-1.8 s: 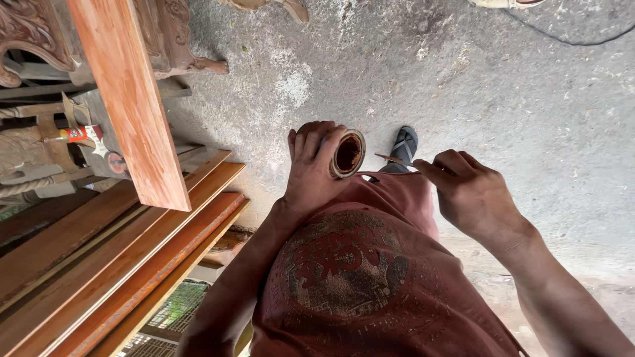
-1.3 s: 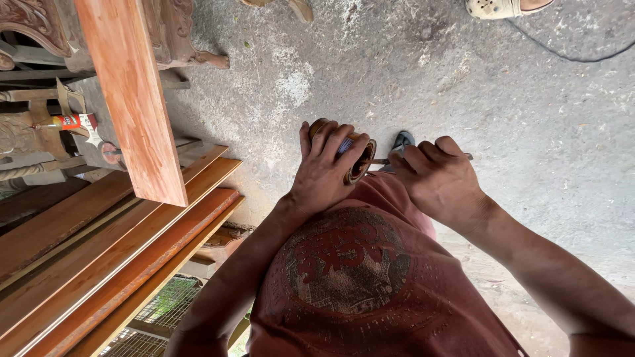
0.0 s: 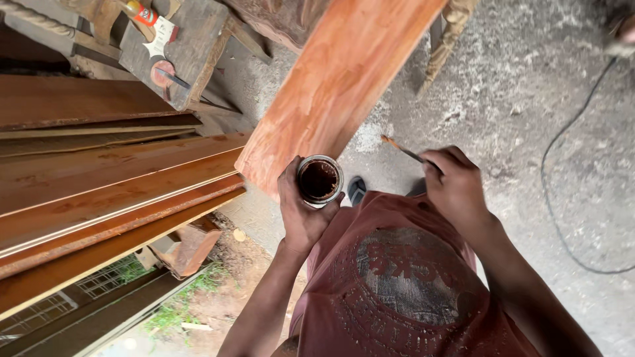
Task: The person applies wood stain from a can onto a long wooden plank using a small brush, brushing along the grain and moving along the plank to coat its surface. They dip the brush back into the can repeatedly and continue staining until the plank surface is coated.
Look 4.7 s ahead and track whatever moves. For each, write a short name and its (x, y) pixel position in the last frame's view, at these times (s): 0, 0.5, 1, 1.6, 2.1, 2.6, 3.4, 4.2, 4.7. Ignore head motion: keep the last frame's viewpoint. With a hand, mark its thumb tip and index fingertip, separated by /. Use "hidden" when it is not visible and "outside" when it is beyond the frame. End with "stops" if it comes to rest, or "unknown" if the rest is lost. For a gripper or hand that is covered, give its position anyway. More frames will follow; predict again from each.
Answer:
small open can of wood stain: (319, 179) (318, 183) (323, 179) (313, 191) (292, 202) (294, 201) (267, 224) (263, 225) (261, 226)
thin knife-like stain applicator: (413, 155) (362, 83) (349, 109) (364, 82) (330, 60) (321, 112) (292, 131) (293, 158) (280, 144)
left hand: (340, 198)/(298, 159) (344, 194)/(290, 169) (349, 189)/(299, 166) (338, 201)/(287, 178) (318, 207)/(266, 192) (319, 204)/(269, 191) (291, 226)/(240, 222) (287, 225)/(236, 224) (284, 226)/(236, 222)
right hand: (427, 166)/(422, 157) (379, 91)/(364, 81) (366, 106)/(349, 97) (376, 99)/(355, 86) (340, 72)/(333, 62) (335, 106)/(320, 99) (304, 139)/(293, 135) (306, 152)/(294, 151) (300, 152)/(275, 154)

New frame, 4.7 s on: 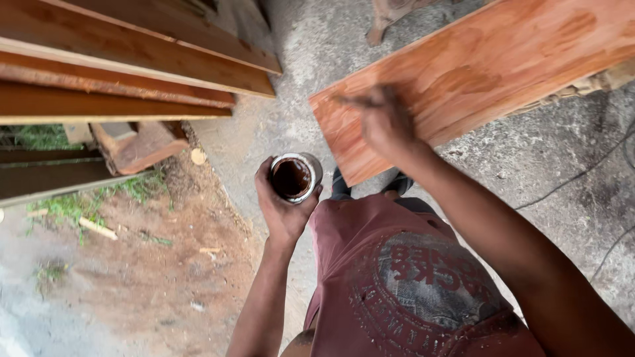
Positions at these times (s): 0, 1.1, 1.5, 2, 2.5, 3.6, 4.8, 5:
small open can of wood stain: (295, 177) (274, 163) (278, 147) (338, 138) (449, 134) outside outside outside
thin knife-like stain applicator: (353, 101) (395, 163) (392, 174) (464, 148) (549, 183) outside outside outside
left hand: (318, 188)/(269, 159) (299, 173)/(245, 147) (302, 162)/(247, 130) (357, 158)/(319, 110) (461, 160)/(442, 101) outside outside outside
right hand: (368, 120)/(343, 108) (414, 177)/(398, 161) (418, 179)/(401, 160) (470, 170)/(466, 152) (546, 201)/(551, 186) outside outside outside

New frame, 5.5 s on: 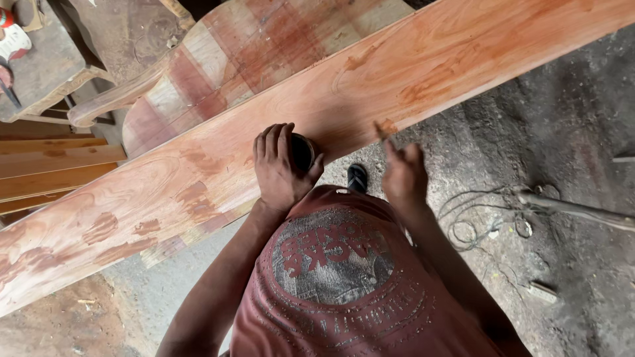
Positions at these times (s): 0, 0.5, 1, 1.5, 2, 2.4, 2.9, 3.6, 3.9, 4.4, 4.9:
small open can of wood stain: (301, 153) (307, 149) (305, 149) (295, 152) (302, 152) (296, 157) (307, 145) (311, 135) (313, 131) (315, 137) (320, 142)
thin knife-like stain applicator: (384, 138) (372, 153) (399, 145) (404, 156) (490, 58) (482, 71) (316, 147) (351, 127) (338, 124) (366, 95) (314, 117)
left hand: (320, 156)/(290, 124) (330, 157)/(296, 120) (318, 165)/(292, 118) (316, 171)/(279, 130) (323, 172)/(288, 125) (314, 173)/(275, 136) (325, 162)/(282, 128) (330, 152)/(288, 118) (333, 151)/(290, 117) (312, 184)/(276, 166) (310, 180)/(281, 156)
right hand: (392, 160)/(389, 141) (394, 168)/(388, 152) (396, 167)/(392, 147) (414, 172)/(414, 158) (488, 68)/(494, 54) (488, 85)/(484, 77) (340, 148)/(322, 143) (377, 127)/(355, 124) (356, 122)/(348, 113) (372, 107)/(375, 97) (321, 165)/(316, 106)

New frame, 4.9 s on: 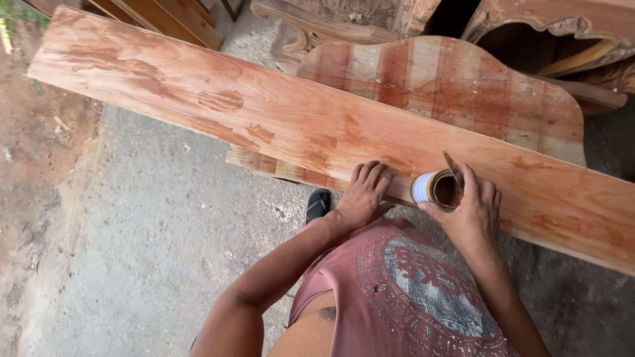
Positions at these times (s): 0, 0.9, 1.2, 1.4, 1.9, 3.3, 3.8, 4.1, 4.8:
small open can of wood stain: (436, 189) (446, 193) (446, 193) (446, 193) (446, 193) (438, 190) (544, 111) (551, 114) (551, 114)
thin knife-like stain applicator: (455, 171) (355, 166) (340, 172) (336, 171) (372, 181) (460, 173) (565, 78) (573, 97) (481, 169)
left hand: (394, 207)/(392, 172) (295, 191)/(288, 194) (294, 190)/(286, 195) (298, 193)/(290, 197) (302, 188)/(296, 191) (335, 187)/(331, 183) (382, 219)/(377, 199) (413, 227)/(402, 208) (403, 190)/(400, 202)
right hand: (423, 206)/(466, 165) (373, 176)/(361, 162) (357, 180)/(343, 169) (354, 183)/(337, 170) (374, 185)/(371, 179) (421, 202)/(475, 170) (522, 112)/(588, 74) (548, 130)/(590, 102) (487, 182)/(479, 172)

